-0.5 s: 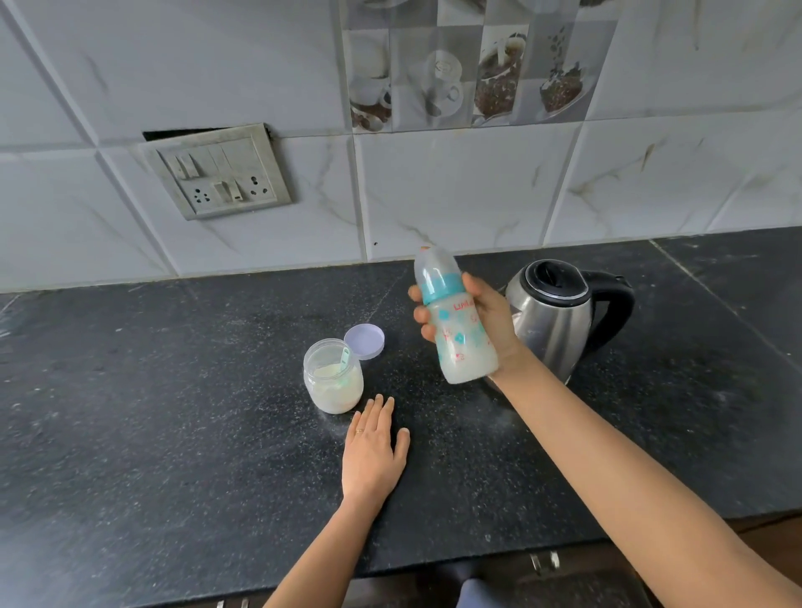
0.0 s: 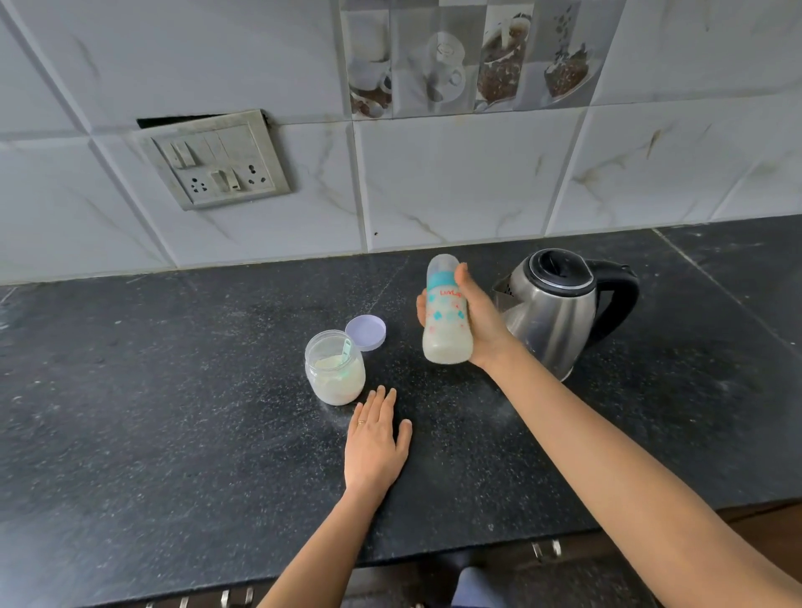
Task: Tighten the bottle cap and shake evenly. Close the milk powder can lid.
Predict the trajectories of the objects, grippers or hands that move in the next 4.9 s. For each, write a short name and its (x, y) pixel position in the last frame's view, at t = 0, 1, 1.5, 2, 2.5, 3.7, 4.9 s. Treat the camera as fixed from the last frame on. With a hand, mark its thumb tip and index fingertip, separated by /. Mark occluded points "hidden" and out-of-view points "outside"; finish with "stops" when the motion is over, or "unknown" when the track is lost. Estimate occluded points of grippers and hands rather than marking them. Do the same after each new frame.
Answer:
baby bottle with teal collar: (446, 311) (436, 355) (429, 353) stops
round lavender jar lid: (365, 332) (365, 332) (365, 332) (365, 332) (362, 329) (325, 349) (328, 353)
left hand: (404, 415)/(389, 385) (404, 414)/(390, 383) (388, 415)/(363, 395) (359, 378)/(291, 348) (357, 372)/(322, 338) (355, 379)/(319, 348) (352, 384)/(322, 357)
right hand: (453, 268)/(427, 272) (438, 363)/(438, 323) (424, 344)/(428, 306) (370, 340)/(374, 297) (353, 350)/(375, 308) (310, 371)/(314, 338) (322, 378)/(297, 351)

